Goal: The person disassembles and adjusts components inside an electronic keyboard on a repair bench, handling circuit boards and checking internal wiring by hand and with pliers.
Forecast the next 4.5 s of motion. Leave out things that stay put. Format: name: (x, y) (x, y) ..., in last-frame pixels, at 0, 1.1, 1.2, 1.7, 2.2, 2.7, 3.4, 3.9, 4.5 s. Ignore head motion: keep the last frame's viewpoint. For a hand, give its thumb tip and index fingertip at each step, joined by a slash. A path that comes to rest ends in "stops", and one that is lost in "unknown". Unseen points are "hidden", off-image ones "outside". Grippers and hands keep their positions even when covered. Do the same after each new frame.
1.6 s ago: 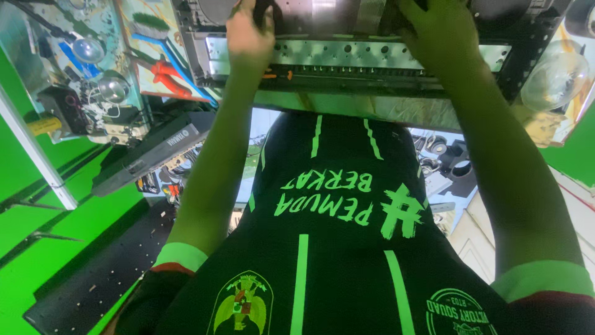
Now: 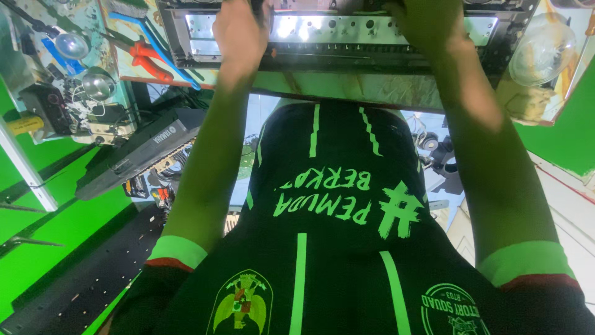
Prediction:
left hand: (266, 4)/(249, 3) (263, 4)/(253, 7) (260, 2)/(251, 7) (264, 4)/(253, 5) (270, 8)/(253, 1) (269, 9)/outside outside (311, 35)/(309, 11) (306, 37)/(298, 10)
right hand: (388, 6)/(395, 1) (379, 11)/(381, 9) (380, 10)/(382, 7) (383, 18)/(380, 3) (383, 16)/(381, 3) (383, 14)/outside (381, 33)/outside (386, 46)/(397, 16) (392, 43)/(402, 11)

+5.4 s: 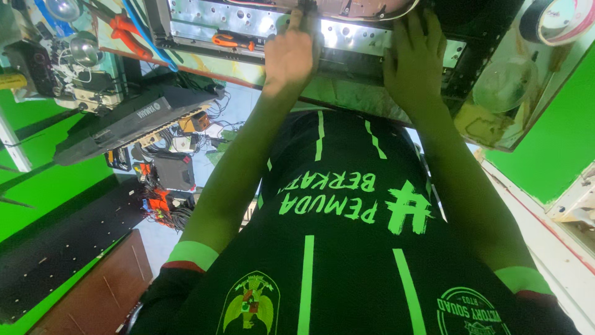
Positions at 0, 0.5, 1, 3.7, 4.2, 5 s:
left hand: (276, 87)/(297, 47) (308, 34)/(306, 11) (306, 39)/(300, 38) (339, 18)/outside (341, 17)/outside (400, 36)/outside
right hand: (395, 53)/(399, 19) (378, 36)/(376, 14) (374, 36)/(376, 27) (404, 56)/(413, 28) (403, 50)/(414, 26) (403, 54)/(426, 15)

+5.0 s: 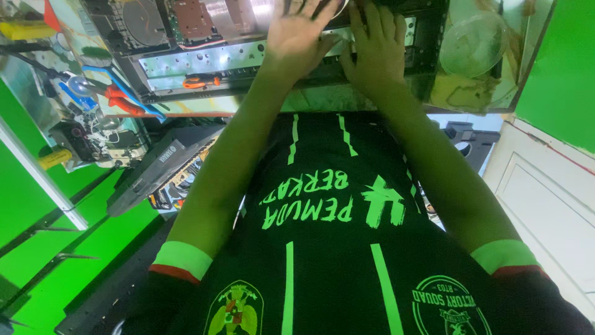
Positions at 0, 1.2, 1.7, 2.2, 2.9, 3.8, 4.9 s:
left hand: (337, 35)/outside (314, 49)/(313, 10) (218, 57)/(213, 38) (219, 63)/(216, 49) (231, 56)/(214, 25) (255, 47)/(232, 17) (304, 48)/(303, 41)
right hand: (349, 49)/(358, 8) (341, 46)/(342, 12) (318, 54)/(330, 20) (317, 57)/(325, 26) (309, 50)/(318, 20) (311, 43)/(321, 14) (312, 48)/(317, 24)

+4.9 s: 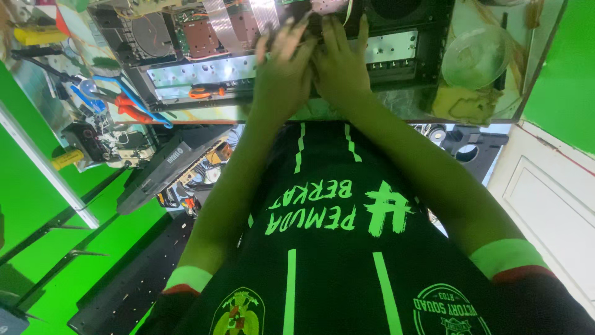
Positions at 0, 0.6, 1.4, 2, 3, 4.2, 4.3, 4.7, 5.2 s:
left hand: (302, 62)/(301, 55) (294, 42)/(303, 17) (311, 45)/(315, 18) (307, 50)/(317, 22) (251, 65)/(241, 54) (265, 83)/(260, 42) (268, 79)/(263, 41) (270, 74)/(263, 39) (273, 70)/(268, 37)
right hand: (309, 61)/(315, 38) (339, 58)/(346, 27) (338, 59)/(345, 33) (335, 57)/(340, 33) (334, 52)/(341, 22) (305, 66)/(314, 40) (311, 65)/(320, 40) (316, 65)/(326, 45) (312, 61)/(308, 32)

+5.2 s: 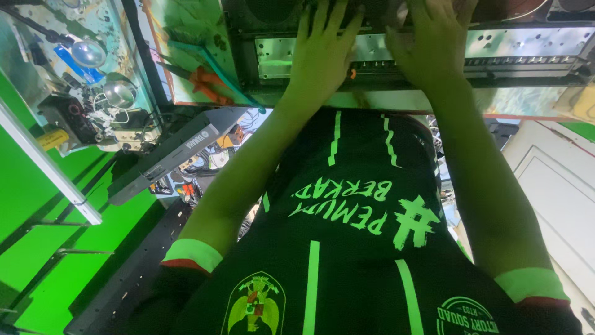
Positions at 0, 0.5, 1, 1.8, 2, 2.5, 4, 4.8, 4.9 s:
left hand: (353, 45)/(358, 7) (341, 47)/(356, 10) (319, 58)/(321, 30) (325, 60)/(342, 29) (321, 71)/(340, 30) (336, 64)/(349, 31) (341, 54)/(353, 18) (347, 55)/(349, 27) (349, 57)/(350, 30)
right hand: (401, 37)/(408, 4) (395, 43)/(406, 5) (400, 45)/(408, 21) (398, 45)/(407, 30) (400, 44)/(409, 30) (389, 46)/(402, 23) (399, 34)/(414, 3) (399, 40)/(412, 26) (399, 41)/(412, 24)

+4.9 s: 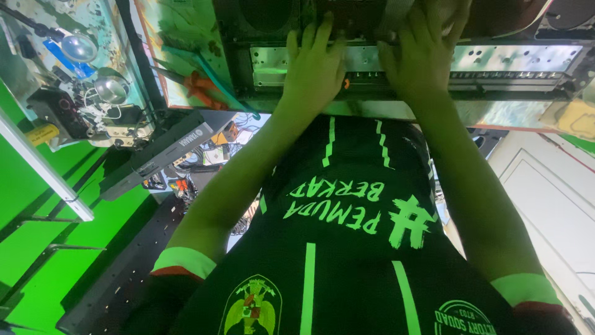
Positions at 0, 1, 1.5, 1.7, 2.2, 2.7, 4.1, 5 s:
left hand: (339, 66)/(341, 40) (352, 63)/(347, 19) (356, 71)/(340, 28) (353, 67)/(338, 29) (345, 56)/(338, 25) (314, 63)/(317, 30) (323, 39)/(305, 33) (311, 37)/(296, 29)
right hand: (389, 53)/(402, 37) (390, 54)/(400, 37) (387, 66)/(405, 51) (389, 70)/(406, 50) (386, 63)/(402, 47) (387, 62)/(400, 39) (411, 48)/(409, 43) (460, 58)/(464, 37)

